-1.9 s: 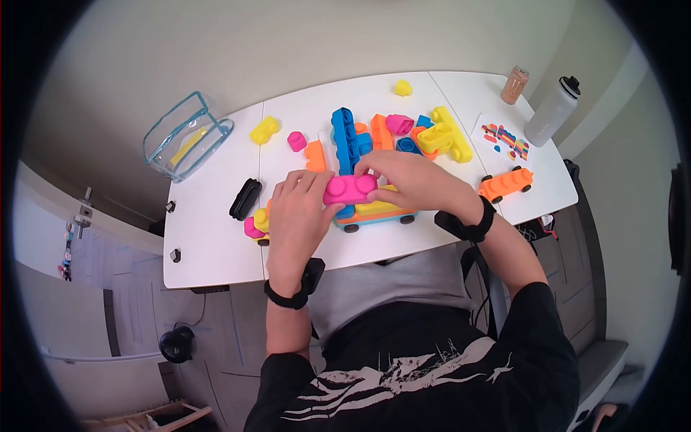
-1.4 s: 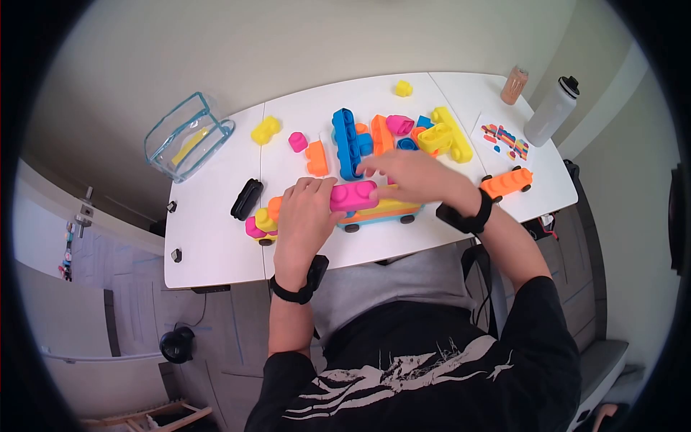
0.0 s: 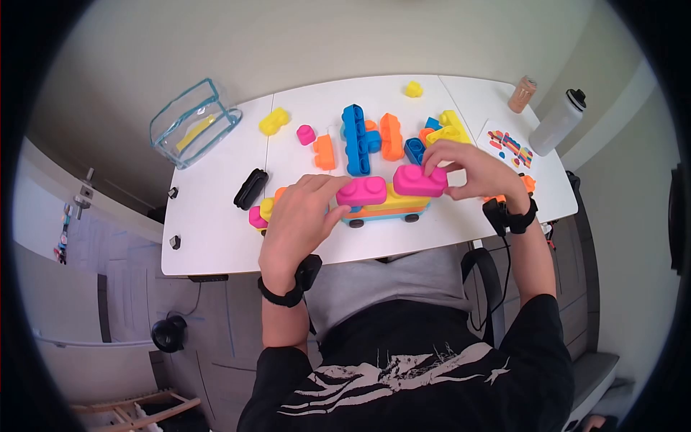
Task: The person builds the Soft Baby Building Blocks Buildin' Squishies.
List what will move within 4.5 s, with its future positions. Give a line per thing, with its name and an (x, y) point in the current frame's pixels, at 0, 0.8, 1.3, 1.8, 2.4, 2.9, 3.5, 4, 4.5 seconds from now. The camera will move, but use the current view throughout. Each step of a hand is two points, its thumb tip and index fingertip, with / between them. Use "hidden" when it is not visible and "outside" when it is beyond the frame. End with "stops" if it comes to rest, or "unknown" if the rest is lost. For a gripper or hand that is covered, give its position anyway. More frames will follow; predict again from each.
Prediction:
pink two-stud block: (420, 180) (402, 193) stops
long blue four-stud block: (355, 139) (355, 139) (356, 143) (361, 147) (351, 163) (374, 170) (385, 182) (419, 183) (433, 184)
left hand: (346, 205)/(345, 178) (340, 205)/(337, 186) (333, 204)/(327, 177) (335, 204)/(330, 178) (345, 183)/(324, 140) (335, 183)/(336, 151) (346, 198)/(345, 170) (280, 142)/(279, 131) (331, 120)/(348, 121)
right hand: (447, 187)/(429, 167) (415, 176)/(398, 161) (363, 138)/(347, 138) (357, 135)/(353, 134) (386, 165)/(369, 146) (416, 180)/(411, 155) (422, 185)/(419, 165) (460, 184)/(455, 163) (475, 184)/(470, 164)

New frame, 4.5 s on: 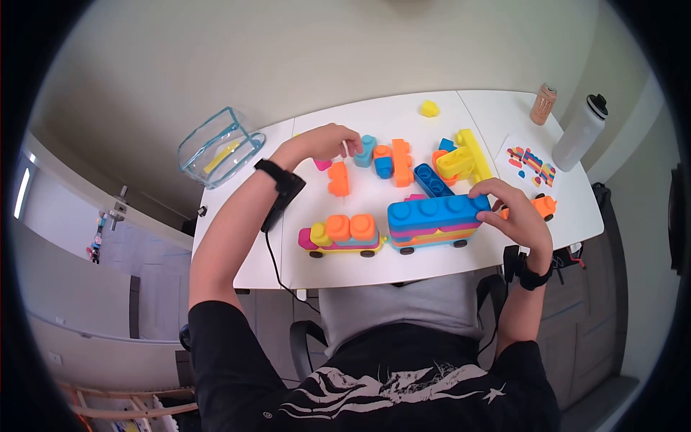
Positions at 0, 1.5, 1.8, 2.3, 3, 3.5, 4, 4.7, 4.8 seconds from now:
pink two-stud block: (412, 232) (412, 232) (412, 232) (412, 232) (338, 239) (319, 242) stops
pink two-stud block: (458, 227) (458, 227) (458, 227) (458, 227) (383, 234) (364, 238) stops
long blue four-stud block: (437, 213) (436, 211) (433, 211) (432, 208) (352, 220) (335, 224) stops
small orange one-stud block: (382, 152) (400, 204) (395, 207) (391, 203) (307, 218) (291, 221) stops
light blue wheeled train car with stacked blocks: (434, 239) (434, 239) (434, 239) (434, 239) (365, 246) (348, 248) stops
yellow wheeled train engine with stacked blocks: (341, 235) (341, 235) (341, 235) (346, 234) (293, 246) (285, 246) (296, 245) stops
orange wheeled train base: (542, 206) (542, 206) (542, 206) (542, 206) (542, 206) (542, 206) (519, 214) (458, 233) (455, 233)
left hand: (339, 148)/(356, 148) (390, 209)/(409, 192) (383, 208)/(401, 194) (342, 226)/(344, 204) (281, 239)/(286, 219) (265, 239)/(272, 220) (261, 227)/(271, 204) (295, 222)/(296, 201) (294, 222)/(292, 201)
right hand: (478, 214)/(473, 192) (475, 216)/(473, 194) (473, 218)/(470, 195) (470, 215)/(465, 191) (482, 219)/(477, 189) (471, 226)/(465, 200) (524, 211)/(526, 190) (486, 230)/(480, 216) (482, 231)/(477, 218)

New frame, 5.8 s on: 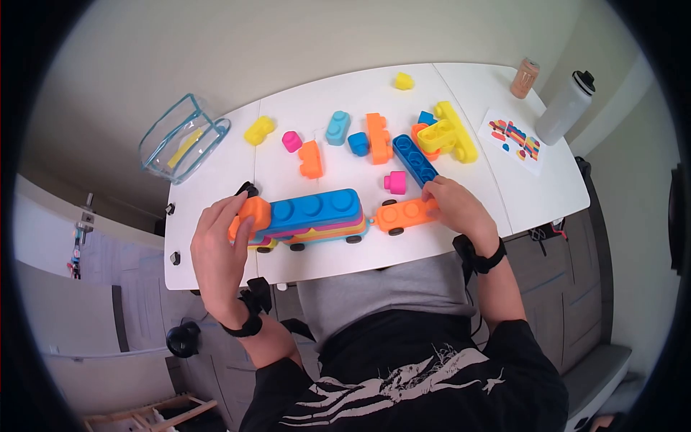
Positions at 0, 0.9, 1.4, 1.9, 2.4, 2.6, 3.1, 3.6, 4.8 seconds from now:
pink two-stud block: (288, 231) (282, 230) (256, 233) stops
pink two-stud block: (336, 225) (330, 221) (300, 227) stops
long blue four-stud block: (303, 212) (297, 209) (267, 213) stops
small orange one-stud block: (255, 213) (251, 208) (222, 214) stops
light blue wheeled train car with stacked blocks: (320, 234) (314, 234) (284, 238) stops
yellow wheeled train engine with stacked blocks: (260, 241) (240, 235) (221, 237) (213, 236) stops
orange wheeled train base: (406, 214) (409, 218) (391, 224) (392, 223) (390, 225) stops
blue three-stud block: (415, 159) (415, 159) (415, 159) (415, 159) (417, 160) (416, 159) (402, 177) (392, 209) (385, 213)
left hand: (246, 217)/(241, 190) (228, 226)/(216, 209) (205, 227)/(178, 204) (269, 252)/(266, 224) (340, 233)/(341, 218) (337, 227)/(340, 213) (348, 225)/(355, 201) (359, 225)/(368, 194) (361, 229)/(362, 201)
right hand: (433, 211)/(429, 197) (443, 212)/(432, 194) (426, 220)/(415, 203) (426, 217)/(417, 198) (431, 187)/(433, 173) (430, 181)/(433, 172) (439, 184)/(437, 181) (423, 191)/(414, 186) (412, 219)/(403, 193)

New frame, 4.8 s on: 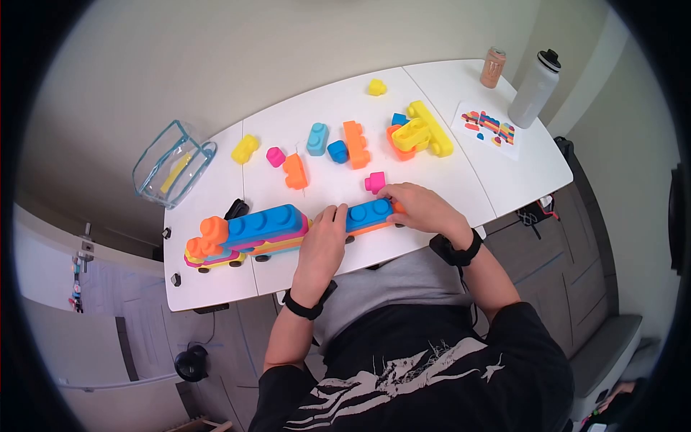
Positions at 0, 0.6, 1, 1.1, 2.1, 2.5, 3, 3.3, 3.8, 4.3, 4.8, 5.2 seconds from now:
small yellow one-stud block: (377, 87) (377, 87) (377, 87) (377, 87) (377, 87) (377, 87) (373, 88) (374, 89) (358, 84) (399, 166) (400, 199) (400, 198)
left hand: (345, 231)/(343, 205) (348, 238)/(348, 208) (346, 248)/(346, 216) (345, 250)/(346, 217) (343, 254)/(341, 218) (344, 256)/(346, 221) (344, 255)/(348, 220) (339, 255)/(344, 222) (342, 255)/(346, 222) (353, 257)/(358, 223) (352, 256)/(351, 220) (351, 258)/(352, 223)
right hand: (393, 217)/(381, 193) (392, 218)/(380, 194) (361, 171)/(352, 154) (352, 167)/(341, 150) (408, 132)/(403, 117) (398, 121)/(394, 106) (376, 91)/(370, 88) (381, 94)/(376, 93) (363, 96)/(362, 90) (408, 170)/(410, 154) (410, 206)/(396, 188) (409, 206)/(394, 187)

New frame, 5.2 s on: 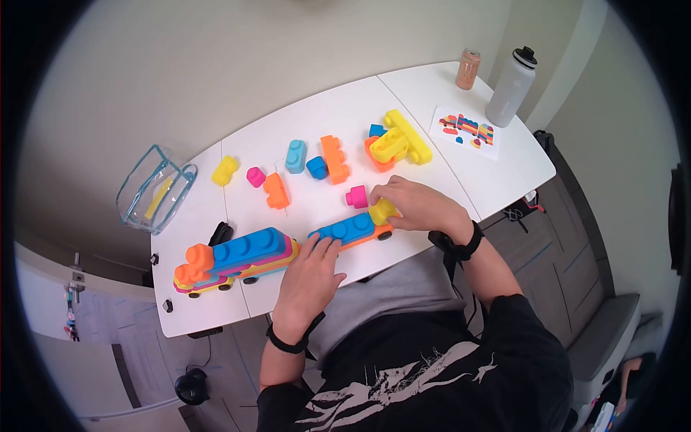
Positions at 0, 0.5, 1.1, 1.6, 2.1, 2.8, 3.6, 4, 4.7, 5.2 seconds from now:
yellow two-stud block: (388, 145) (388, 145) (388, 145) (386, 147) (390, 142) (403, 166) stops
orange two-stud block: (376, 157) (376, 157) (376, 157) (376, 157) (376, 157) (376, 157) (370, 153) (347, 226) (336, 229) (339, 227)
left hand: (339, 274)/(336, 240) (338, 280)/(332, 245) (338, 281)/(331, 246) (339, 276)/(332, 243) (339, 277)/(332, 243) (340, 279)/(333, 245) (337, 278)/(330, 247) (335, 253)/(330, 233) (318, 245)/(324, 213) (326, 243)/(326, 208)
right hand: (392, 218)/(375, 201) (388, 220)/(366, 202) (385, 227)/(367, 209) (397, 153)/(390, 139) (399, 148)/(400, 139) (412, 176)/(412, 168) (383, 163)/(382, 158) (373, 232)/(368, 223) (377, 220)/(369, 209) (368, 205)/(363, 195)

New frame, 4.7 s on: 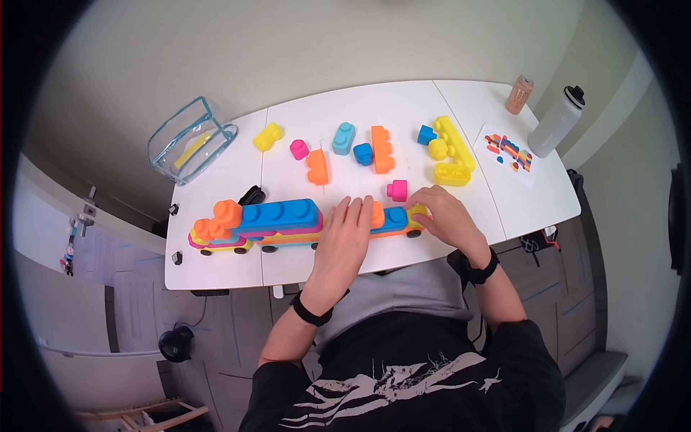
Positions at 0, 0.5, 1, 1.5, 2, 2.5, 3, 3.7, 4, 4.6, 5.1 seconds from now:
orange two-stud block: (316, 166) (316, 166) (316, 166) (331, 166) (400, 202) (403, 217) (411, 205) (420, 200) (417, 200) (409, 210) (409, 213)
left hand: (354, 227)/(368, 197) (361, 227)/(370, 193) (386, 275)/(396, 254) (373, 267)/(383, 242) (372, 230)/(375, 196) (382, 232)/(388, 201) (384, 229)/(385, 188) (357, 242)/(364, 213) (357, 243)/(362, 212) (361, 247)/(368, 215) (364, 250)/(368, 217)
right hand: (414, 215)/(409, 204) (410, 199)/(407, 188) (331, 163)/(319, 165) (328, 161)/(323, 159) (425, 193)/(410, 184) (425, 214)/(417, 196) (424, 216)/(423, 189) (433, 206)/(433, 182) (430, 206)/(429, 183) (422, 217)/(410, 197) (422, 218)/(410, 201)

